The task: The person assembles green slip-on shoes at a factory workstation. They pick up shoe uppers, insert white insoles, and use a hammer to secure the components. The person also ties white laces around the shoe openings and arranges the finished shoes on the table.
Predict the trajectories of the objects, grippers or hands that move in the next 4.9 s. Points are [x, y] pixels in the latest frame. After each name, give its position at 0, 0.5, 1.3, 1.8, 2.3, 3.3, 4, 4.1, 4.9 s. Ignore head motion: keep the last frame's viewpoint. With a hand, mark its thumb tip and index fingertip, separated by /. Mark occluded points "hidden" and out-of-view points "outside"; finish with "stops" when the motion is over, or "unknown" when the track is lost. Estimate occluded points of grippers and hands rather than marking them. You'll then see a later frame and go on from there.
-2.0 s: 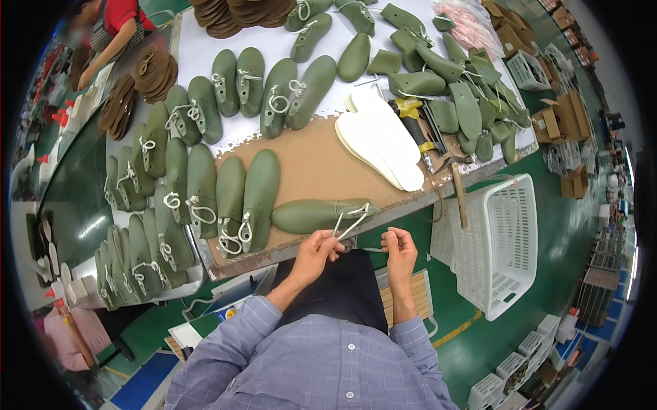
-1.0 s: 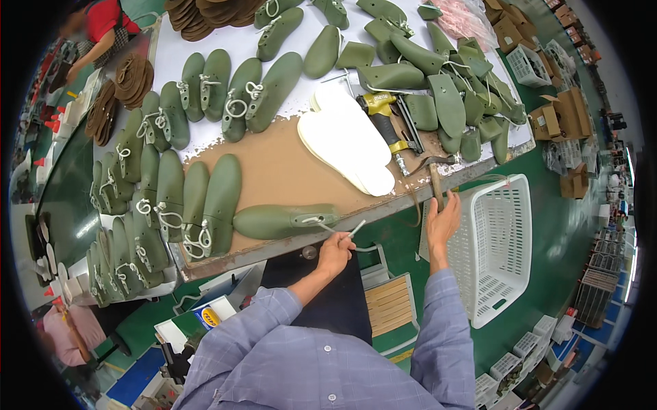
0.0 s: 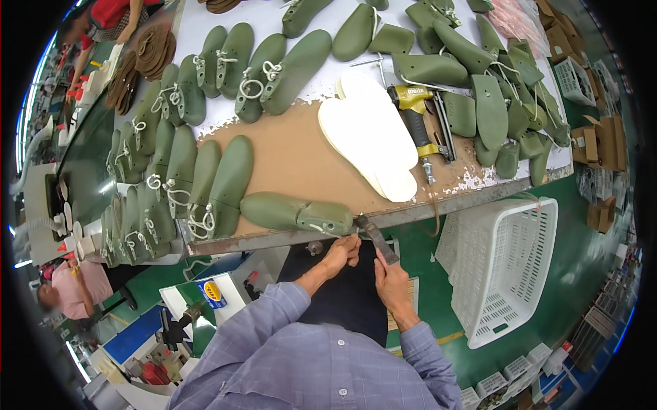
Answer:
green shoe last with white cord: [296, 213] [296, 214] [298, 213] [296, 214] [279, 220] [284, 215] [288, 212] [288, 212] [297, 213]
hammer with wooden handle: [381, 247] [394, 264] [392, 262] [455, 188] [466, 202] stops
left hand: [354, 232]/[357, 246] [355, 231]/[357, 245] [354, 230]/[356, 246] [355, 237]/[359, 252] [319, 233]/[315, 209] [319, 230]/[321, 209] [320, 230]/[322, 209] [320, 230]/[321, 208] [316, 226]/[319, 205]
right hand: [377, 264]/[378, 258] [382, 268]/[385, 270] [379, 269]/[382, 271] [444, 225]/[446, 216] [416, 246]/[401, 233] [326, 224]/[327, 224] [327, 239]/[329, 233] [330, 236]/[333, 232] [321, 228]/[325, 212]

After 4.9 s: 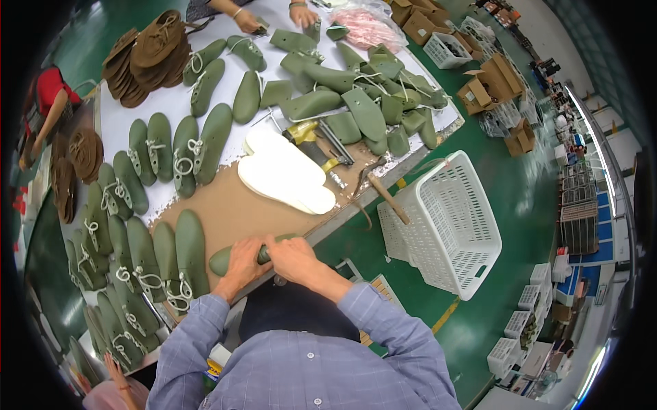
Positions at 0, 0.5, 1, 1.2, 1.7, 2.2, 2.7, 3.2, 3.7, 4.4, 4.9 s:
green shoe last with white cord: [254, 254] [253, 253] [251, 253] [253, 252] [253, 252] [252, 232] [212, 230] stops
hammer with wooden handle: [380, 189] [380, 187] [319, 246] [366, 231] [312, 254] [396, 178] [390, 172] [373, 174] hidden hidden [370, 184]
green shoe last with white cord: [312, 105] [312, 105] [312, 105] [312, 105] [312, 105] [312, 105] [312, 105] [312, 105] [312, 105] [295, 152] [266, 225]
left hand: [273, 261]/[268, 242] [275, 259]/[265, 241] [276, 260]/[266, 241] [275, 261]/[265, 242] [275, 262]/[267, 244] [274, 249]/[275, 228] [207, 255]/[224, 244] [206, 254]/[221, 240] [266, 295]/[265, 283] [268, 258]/[255, 240] [291, 235]/[278, 211]
right hand: [278, 256]/[274, 243] [385, 204]/[387, 186] [331, 265]/[333, 238] [348, 267]/[355, 243] [317, 276]/[320, 254] [390, 194]/[399, 180] [386, 187]/[393, 173] [373, 194]/[375, 178] [315, 127]/[320, 120] [335, 111]/[342, 131] [269, 187]/[276, 201]

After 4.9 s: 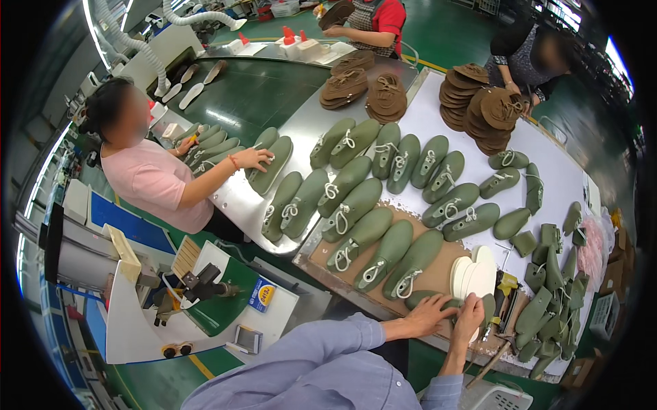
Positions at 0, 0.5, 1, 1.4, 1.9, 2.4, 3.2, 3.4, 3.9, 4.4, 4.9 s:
green shoe last with white cord: [441, 305] [432, 302] [432, 302] [432, 303] [433, 304] [436, 299] [433, 285] stops
pair of green shoe lasts: [294, 205] [299, 195] [287, 207] [295, 206] [304, 204] [304, 204] [304, 204] [304, 204] [297, 209] [350, 188] [350, 188]
pair of green shoe lasts: [344, 143] [344, 143] [344, 143] [344, 143] [346, 141] [292, 148] stops
pair of green shoe lasts: [349, 197] [349, 197] [349, 197] [349, 197] [349, 197] [349, 197] [350, 187] [338, 174] [351, 130] stops
pair of green shoe lasts: [373, 248] [373, 248] [373, 248] [373, 248] [373, 248] [373, 248] [373, 248] [373, 248] [373, 248] [383, 241] [381, 226]
left hand: [439, 326]/[455, 308] [305, 219]/[288, 207] [293, 229]/[280, 227] [308, 218]/[295, 207] [339, 153]/[325, 151] [299, 183]/[293, 165] [345, 207]/[332, 197] [340, 192]/[324, 186] [295, 229]/[276, 218] [378, 265]/[385, 249] [404, 288]/[412, 282]
right hand: [474, 293]/[466, 304] [465, 313]/[456, 323] [464, 324]/[455, 332] [466, 320]/[457, 327] [466, 335]/[455, 341] [455, 312]/[450, 313] [451, 310]/[449, 306] [448, 313]/[446, 308] [444, 311]/[442, 307] [439, 308]/[438, 303] [435, 310]/[434, 305]

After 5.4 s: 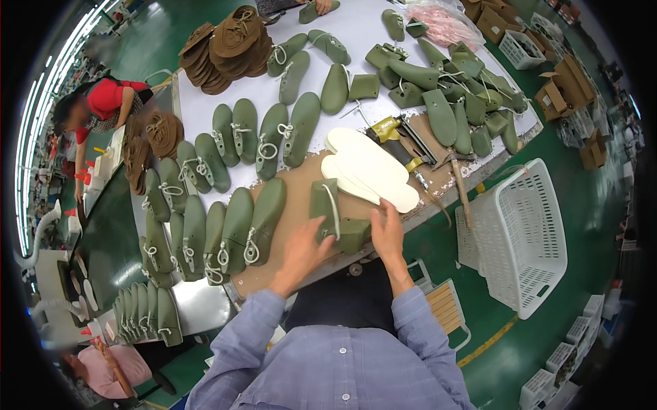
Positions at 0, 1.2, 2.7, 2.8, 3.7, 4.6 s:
hammer with wooden handle: [460, 184] [460, 184] [460, 184] [460, 184] [458, 174] [399, 248]
green shoe last with white cord: [332, 217] [344, 225] [321, 224] [321, 224] [321, 224] [327, 229]
thin metal pin tool: hidden hidden [401, 246] [398, 248] [376, 249] [379, 247]
left hand: [330, 240]/[321, 221] [369, 245]/[353, 213] [368, 262]/[366, 247] [374, 266]/[372, 252] [379, 262]/[371, 260] [382, 256]/[378, 260]
right hand: [371, 214]/[376, 204] [381, 235]/[384, 232] [397, 240]/[384, 239] [392, 242]/[381, 241] [453, 182]/[460, 173] [413, 257]/[406, 248]

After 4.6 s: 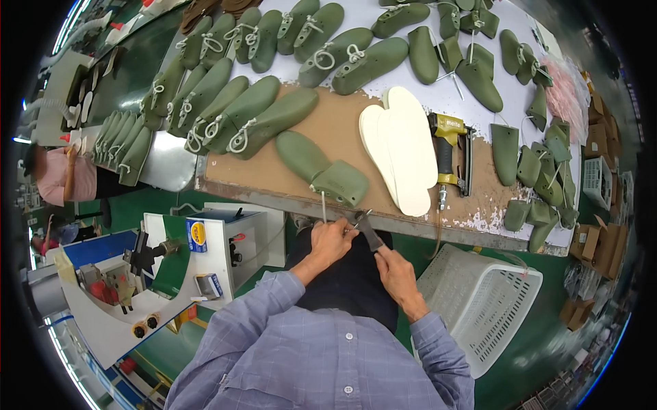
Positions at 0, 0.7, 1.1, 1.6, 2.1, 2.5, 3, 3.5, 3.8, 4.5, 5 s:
hammer with wooden handle: [374, 238] [380, 239] [379, 235] [425, 249] [401, 245] [386, 241] [396, 249] [385, 253] [392, 253] [458, 199] [452, 201]
green shoe last with white cord: [322, 169] [323, 170] [323, 173] [322, 169] [320, 178] [321, 181] [320, 179] [321, 181] [318, 182] [320, 177] [318, 157]
thin metal pin tool: [358, 221] [358, 223] [356, 223] [361, 217] [357, 224] [357, 222] [362, 217] [361, 219] [360, 218] [363, 209] [424, 225]
left hand: [354, 231]/[348, 232] [357, 231]/[349, 231] [355, 230]/[348, 232] [355, 219]/[350, 213] [348, 233]/[344, 229] [354, 227]/[352, 236] [356, 228]/[354, 235] [356, 228]/[353, 239] [355, 227]/[352, 236] [353, 221]/[356, 229] [346, 218]/[356, 181]
right hand: [379, 256]/[379, 242] [383, 254]/[384, 247] [380, 254]/[384, 246] [410, 268]/[422, 252] [393, 266]/[405, 247] [385, 259]/[387, 253] [390, 268]/[393, 258] [385, 270]/[386, 254] [390, 270]/[387, 254] [427, 232]/[422, 227] [414, 224]/[390, 224]

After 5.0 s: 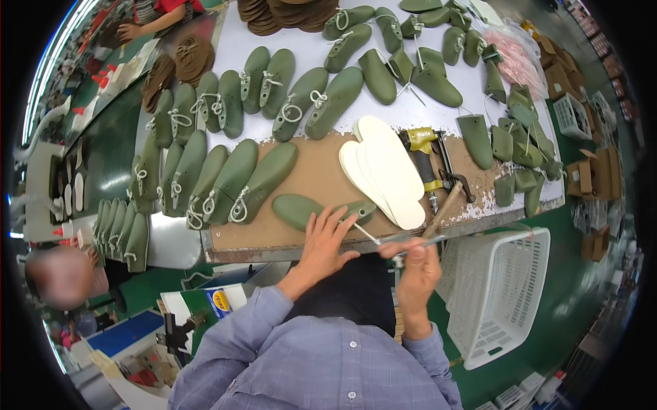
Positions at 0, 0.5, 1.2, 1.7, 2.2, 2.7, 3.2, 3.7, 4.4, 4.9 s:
hammer with wooden handle: [448, 203] [448, 203] [448, 203] [448, 203] [448, 203] [448, 203] [450, 204] [385, 236] [434, 260] [465, 218]
thin metal pin tool: [426, 242] [379, 237] [390, 221] [397, 212] hidden hidden hidden hidden hidden hidden
left hand: [356, 252]/[355, 218] [342, 241]/[345, 221] [340, 241]/[342, 222] [340, 241]/[341, 221] [340, 241]/[343, 220] [341, 238]/[341, 217] [342, 230]/[338, 212] [343, 231]/[339, 211] [342, 229]/[338, 210] [347, 229]/[348, 209]
right hand: [417, 244]/[398, 249] [381, 250]/[382, 249] [350, 226]/[352, 232] [391, 211]/[395, 206] [362, 247]/[361, 245] [356, 236]/[356, 218] [436, 221]/[452, 214] [380, 272]/[393, 248] [405, 286]/[426, 272] [456, 237]/[469, 226]

